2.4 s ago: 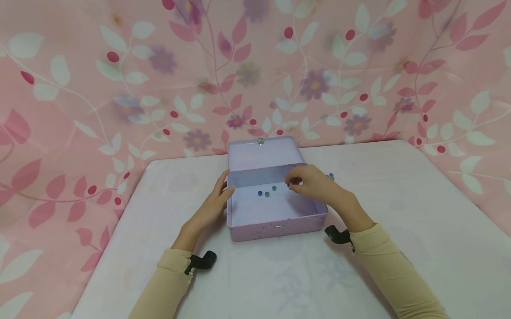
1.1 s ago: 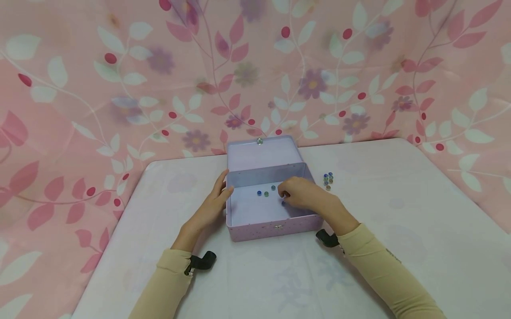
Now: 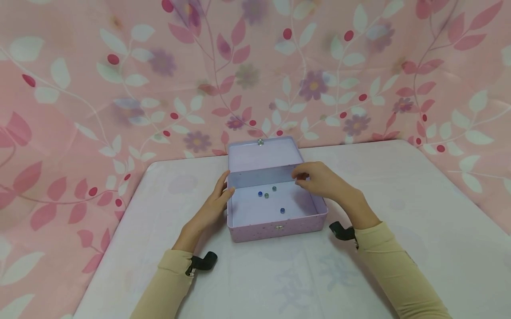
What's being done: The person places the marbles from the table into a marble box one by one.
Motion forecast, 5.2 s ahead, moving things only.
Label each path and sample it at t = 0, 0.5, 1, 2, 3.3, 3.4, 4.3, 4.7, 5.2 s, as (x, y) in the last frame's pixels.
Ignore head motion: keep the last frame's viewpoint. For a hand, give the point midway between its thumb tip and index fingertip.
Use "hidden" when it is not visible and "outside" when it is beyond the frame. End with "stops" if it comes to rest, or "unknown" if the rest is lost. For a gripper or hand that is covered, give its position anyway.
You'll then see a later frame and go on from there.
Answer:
orange glass marble: (329, 189) (329, 189) (329, 189) (328, 189) (318, 170) (315, 170) (284, 187) (283, 196) (281, 202)
right hand: (294, 182) (304, 172) (321, 174) (327, 190) (317, 172) (315, 171) (284, 189) (281, 197) (284, 204)

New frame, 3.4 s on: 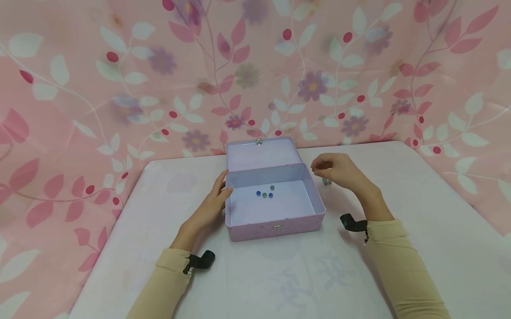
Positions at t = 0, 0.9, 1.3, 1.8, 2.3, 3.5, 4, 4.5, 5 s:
orange glass marble: (314, 170) (283, 185) (281, 194) (279, 200) (269, 199) stops
right hand: (313, 171) (282, 188) (280, 197) (282, 203) (278, 200) (303, 170) (319, 170) (330, 176) (329, 181)

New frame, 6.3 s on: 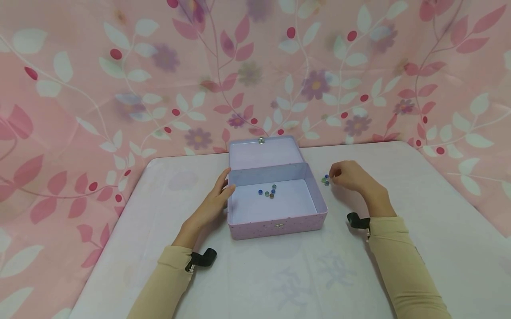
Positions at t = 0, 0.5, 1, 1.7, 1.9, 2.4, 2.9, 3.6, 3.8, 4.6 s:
reddish glass marble: (331, 180) (329, 172) (321, 167) (297, 174) (290, 179) (284, 190) (285, 196) (285, 203) stops
right hand: (332, 179) (329, 170) (320, 165) (295, 176) (290, 181) (284, 191) (285, 195) (284, 192) (285, 188) (307, 168)

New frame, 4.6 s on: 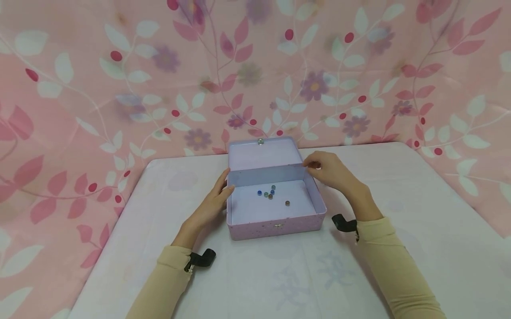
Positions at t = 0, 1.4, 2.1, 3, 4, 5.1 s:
blue-green glass marble: hidden hidden (324, 174) (305, 168) (287, 190) (289, 198)
right hand: (305, 168) (326, 184) (322, 174) (304, 168) (283, 191) (283, 190)

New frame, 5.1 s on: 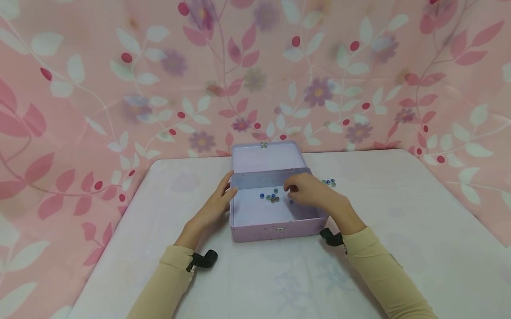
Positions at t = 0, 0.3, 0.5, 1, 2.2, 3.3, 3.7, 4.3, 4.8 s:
green glass marble: (334, 184) hidden hidden hidden (332, 184) (331, 184) (326, 172) (304, 173) (293, 185)
right hand: (286, 194) (293, 185) (299, 178) (315, 170) (332, 183) (330, 182) (325, 173) (303, 174) (290, 187)

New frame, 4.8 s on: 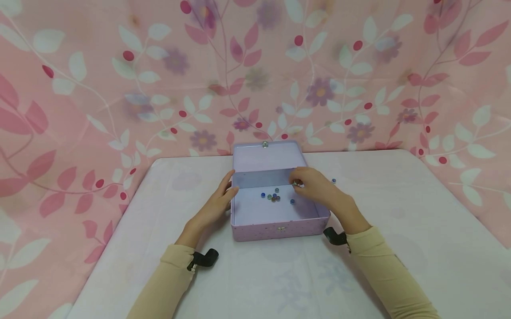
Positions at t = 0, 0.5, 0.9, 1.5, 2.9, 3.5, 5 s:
green glass marble: (294, 184) (292, 191) (291, 197) (290, 199) (286, 202) stops
right hand: (291, 187) (287, 195) (289, 202) (288, 202) (318, 169) (330, 179) (328, 182)

